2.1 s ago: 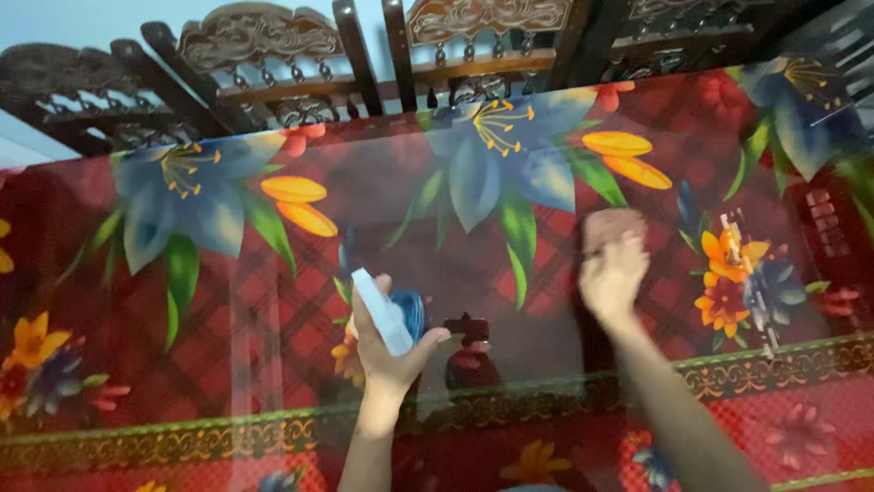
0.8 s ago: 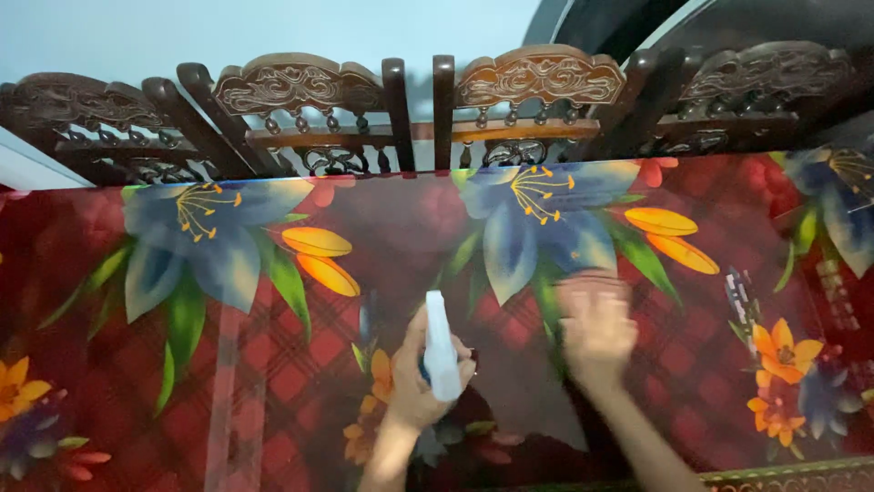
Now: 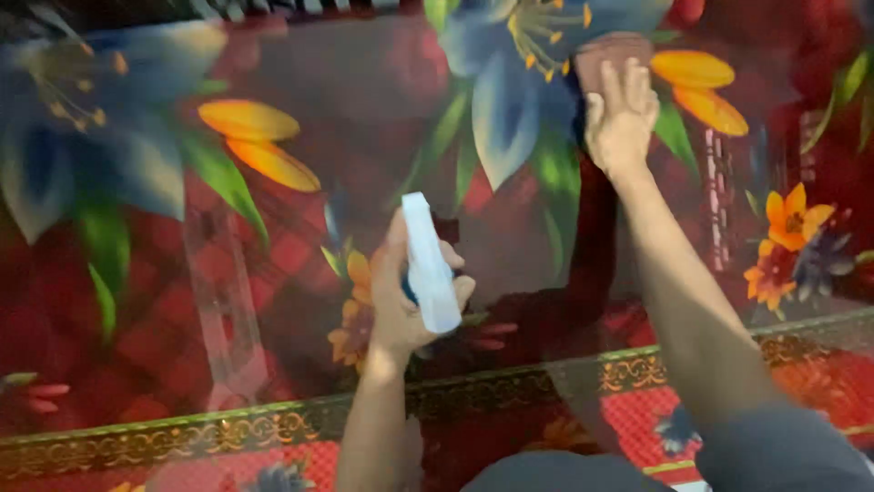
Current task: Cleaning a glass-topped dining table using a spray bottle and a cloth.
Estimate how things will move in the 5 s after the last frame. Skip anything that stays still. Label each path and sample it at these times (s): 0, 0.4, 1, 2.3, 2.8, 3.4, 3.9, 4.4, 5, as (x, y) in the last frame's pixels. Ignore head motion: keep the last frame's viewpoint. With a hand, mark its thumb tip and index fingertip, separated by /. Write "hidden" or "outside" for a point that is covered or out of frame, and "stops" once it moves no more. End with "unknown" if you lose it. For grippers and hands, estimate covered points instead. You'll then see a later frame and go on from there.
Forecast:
blue spray bottle with white trigger head: (427, 271) (416, 270) (425, 277) (706, 247) (679, 254) (651, 263) (735, 305) (779, 299) (797, 330)
brown cleaning cloth: (613, 64) (426, 123) outside outside outside outside (795, 114) outside (804, 177)
left hand: (466, 285)/(407, 209) (459, 278)/(402, 195) (470, 281)/(405, 208) (726, 250)/(691, 209) unknown
right hand: (582, 109)/(597, 76) (413, 165)/(405, 124) (649, 19)/outside outside outside outside (764, 156)/(792, 113) outside (781, 208)/(796, 173)

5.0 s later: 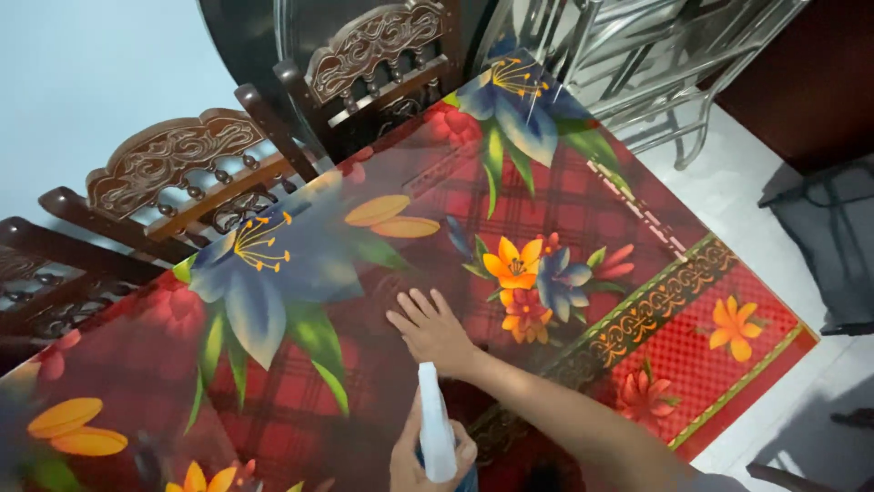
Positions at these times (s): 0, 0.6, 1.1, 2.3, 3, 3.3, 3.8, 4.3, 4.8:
blue spray bottle with white trigger head: (438, 432) (460, 432) (450, 441) (543, 451) (566, 450) (570, 461) (581, 457) (573, 478) (582, 481)
brown cleaning cloth: (406, 301) (573, 180) (403, 341) (522, 324) (541, 290) (515, 375) (677, 217) (538, 368) (681, 255)
left hand: (468, 440)/(424, 383) (491, 442)/(448, 378) (480, 454)/(435, 387) (575, 477)/(539, 395) (598, 480)/(560, 398) outside/(566, 409) (616, 488)/(571, 398) outside/(577, 423) outside/(573, 423)
right hand: (408, 328)/(395, 303) (553, 206)/(564, 178) (408, 382)/(390, 358) (534, 325)/(530, 315) (535, 325)/(542, 297) (528, 425)/(511, 394) (657, 236)/(675, 215) (530, 405)/(528, 372) (661, 284)/(670, 258)

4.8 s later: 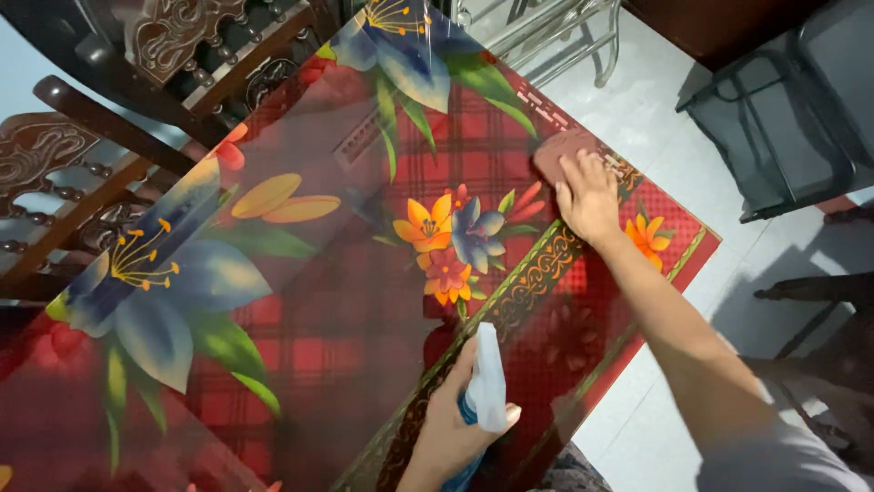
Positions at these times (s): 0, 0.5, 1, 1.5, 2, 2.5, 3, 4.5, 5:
blue spray bottle with white trigger head: (483, 391) (463, 411) (514, 425) (521, 433) (536, 461) (554, 440) (596, 467) (590, 438) (586, 422)
brown cleaning cloth: (565, 157) (453, 279) (555, 258) (530, 256) (547, 341) (605, 239) (567, 394) (666, 251) (631, 281)
left hand: (513, 411)/(475, 341) (493, 429)/(460, 360) (545, 450)/(514, 371) (554, 462)/(519, 375) outside/(539, 404) (586, 477)/(554, 386) outside/(598, 414) (623, 470)/(585, 377) (626, 421)/(563, 355)
right hand: (553, 191)/(557, 163) (451, 326)/(449, 296) (566, 294)/(558, 268) (518, 293)/(529, 262) (586, 395)/(560, 368) (583, 268)/(603, 243) (594, 456)/(576, 430) (649, 283)/(661, 253) (638, 319)/(633, 285)

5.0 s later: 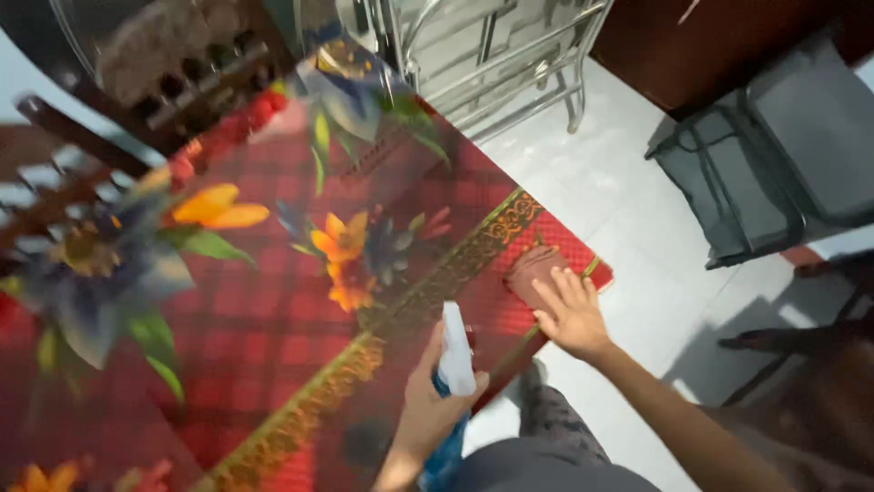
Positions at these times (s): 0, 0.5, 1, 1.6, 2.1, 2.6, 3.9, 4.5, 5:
blue spray bottle with white trigger head: (452, 370) (495, 445) (423, 476) (493, 452) (538, 394) (521, 318) (673, 437) (743, 472) (721, 480)
brown cleaning cloth: (538, 275) (456, 239) (329, 247) (411, 418) (325, 240) (445, 359) (324, 407) outside (310, 367)
left hand: (483, 371)/(447, 314) (529, 413)/(451, 374) (484, 415)/(406, 413) (520, 382)/(462, 428) (538, 338)/(490, 388) (527, 286)/(478, 341) (579, 355)/(565, 430) (619, 376)/(614, 453) (588, 367)/(565, 446)
right hand: (539, 310)/(538, 278) (470, 273)/(458, 242) (358, 268)/(328, 248) (446, 398)/(414, 410) (350, 257)/(322, 246) (476, 330)/(453, 351) (363, 388)/(336, 403) (562, 488)/outside (346, 351)/(321, 363)

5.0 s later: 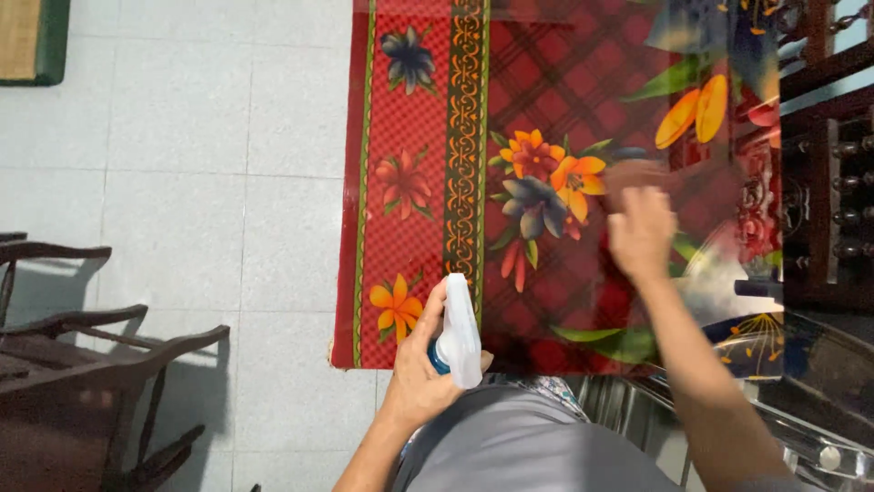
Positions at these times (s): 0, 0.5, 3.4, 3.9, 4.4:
blue spray bottle with white trigger head: (456, 339) (541, 347) (346, 392) (346, 392) (362, 395)
brown cleaning cloth: (636, 184) (488, 210) (689, 177) (439, 183) (485, 80)
left hand: (488, 361)/(451, 280) (528, 368)/(481, 300) unknown
right hand: (617, 217)/(629, 193) (490, 250)/(503, 218) (650, 206)/(676, 184) (433, 230)/(436, 196) (478, 123)/(480, 93)

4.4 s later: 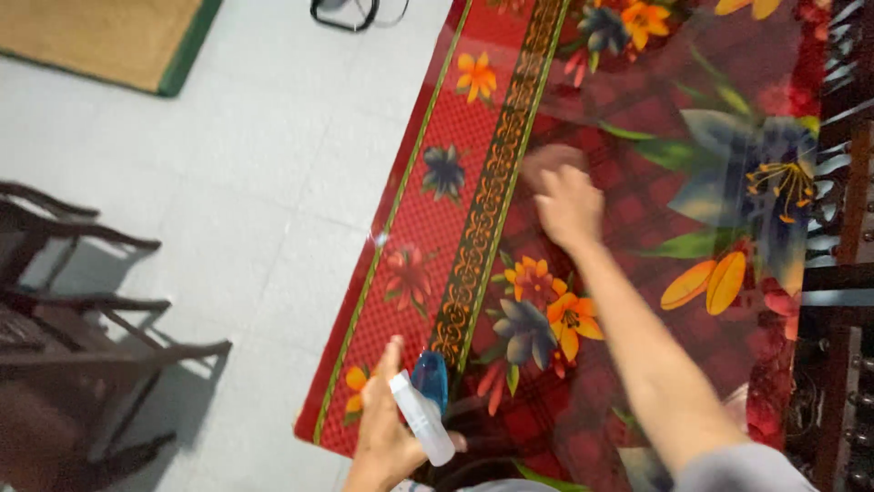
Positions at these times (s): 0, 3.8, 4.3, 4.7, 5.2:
blue spray bottle with white trigger head: (425, 407) hidden hidden hidden (500, 385)
brown cleaning cloth: (554, 167) hidden (602, 241) (704, 340) (502, 280)

